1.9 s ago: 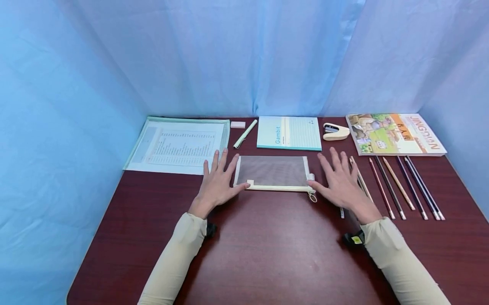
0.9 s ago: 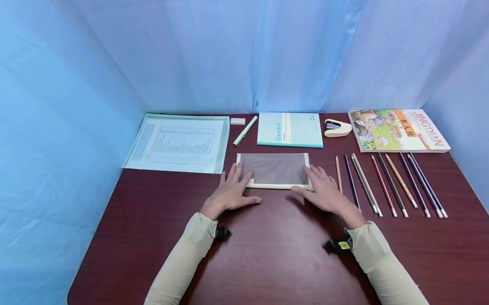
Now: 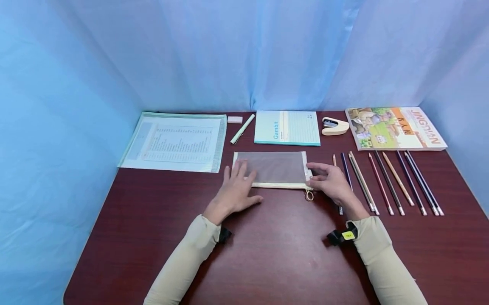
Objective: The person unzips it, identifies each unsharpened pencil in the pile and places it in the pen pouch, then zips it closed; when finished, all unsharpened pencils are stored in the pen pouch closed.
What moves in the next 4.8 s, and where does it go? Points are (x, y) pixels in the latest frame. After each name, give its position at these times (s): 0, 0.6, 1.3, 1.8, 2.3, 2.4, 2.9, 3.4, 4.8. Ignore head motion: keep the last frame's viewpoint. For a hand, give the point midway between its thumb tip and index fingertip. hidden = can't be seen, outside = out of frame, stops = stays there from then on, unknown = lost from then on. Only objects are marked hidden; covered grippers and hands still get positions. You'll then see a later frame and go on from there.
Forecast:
left hand: (265, 184) (310, 203) (310, 196) (304, 194) (296, 194) (294, 193) (275, 190) (260, 189) (225, 186)

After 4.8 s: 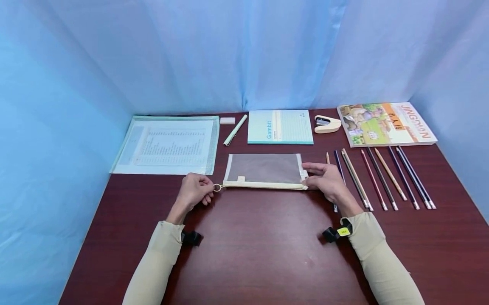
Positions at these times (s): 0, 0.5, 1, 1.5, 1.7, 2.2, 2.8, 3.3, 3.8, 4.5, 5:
mesh zipper pen pouch: (264, 171) (264, 171) (264, 172) (264, 172) (263, 172) (259, 175) (249, 183) stops
blue unsharpened pencil: (343, 179) (343, 179) (343, 179) (343, 179) (343, 179) (343, 179) (344, 182) (344, 182) (324, 175) (269, 186) (263, 189)
left hand: (219, 188) (223, 186) (249, 186) (252, 181) (253, 184) (256, 189) (258, 189) (260, 189) (260, 187) (263, 185) (264, 185)
right hand: (305, 174) (305, 173) (305, 174) (304, 174) (303, 173) (339, 163) (346, 178) (348, 181) (324, 169) (272, 176) (268, 174)

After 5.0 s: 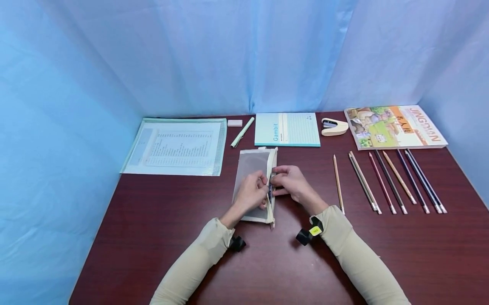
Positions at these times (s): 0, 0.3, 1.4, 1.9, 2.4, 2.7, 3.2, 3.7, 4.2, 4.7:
tan unsharpened pencil: (363, 180) (363, 180) (363, 180) (363, 180) (371, 182) (375, 180) (348, 175) (304, 180) (276, 187) hidden
right hand: (275, 175) (273, 176) (366, 168) (367, 174) (372, 178) (372, 173) (349, 167) (304, 172) (277, 175) (273, 173)

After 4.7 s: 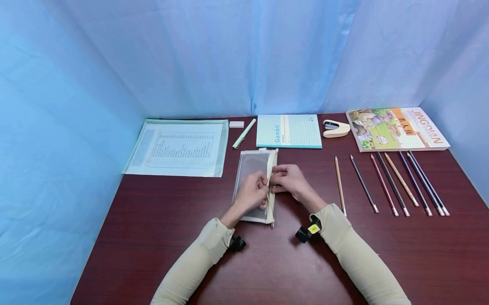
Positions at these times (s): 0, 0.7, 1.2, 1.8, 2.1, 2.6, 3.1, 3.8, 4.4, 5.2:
black unsharpened pencil: (393, 184) (393, 184) (393, 184) (393, 184) (393, 183) (391, 182) (403, 177) (390, 175) (370, 173) (293, 185)
right hand: (274, 174) (318, 168) (373, 162) (393, 171) (395, 177) (397, 177) (405, 175) (391, 167) (371, 165) (293, 176)

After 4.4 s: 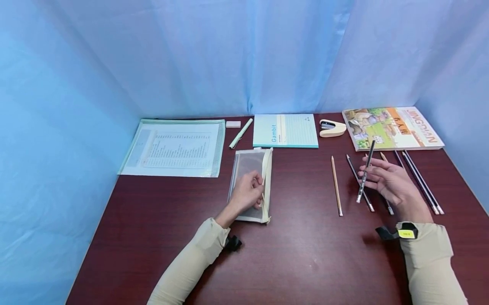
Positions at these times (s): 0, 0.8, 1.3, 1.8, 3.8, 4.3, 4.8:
black unsharpened pencil: (366, 172) (290, 185) (271, 187) hidden hidden hidden hidden
blue unsharpened pencil: hidden hidden hidden hidden hidden (417, 180) (394, 168)
right hand: (367, 165) (290, 175) (272, 174) (269, 174) unknown

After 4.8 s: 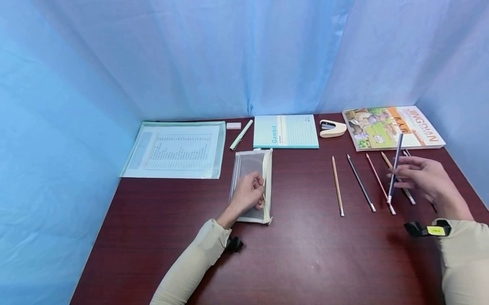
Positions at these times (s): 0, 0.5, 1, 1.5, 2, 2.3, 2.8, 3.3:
blue unsharpened pencil: (395, 168) (358, 173) (314, 178) (280, 186) (270, 186) hidden hidden hidden
right hand: (395, 165) (359, 168) (314, 173) (283, 182) (273, 178) (270, 179) (296, 171) (367, 159)

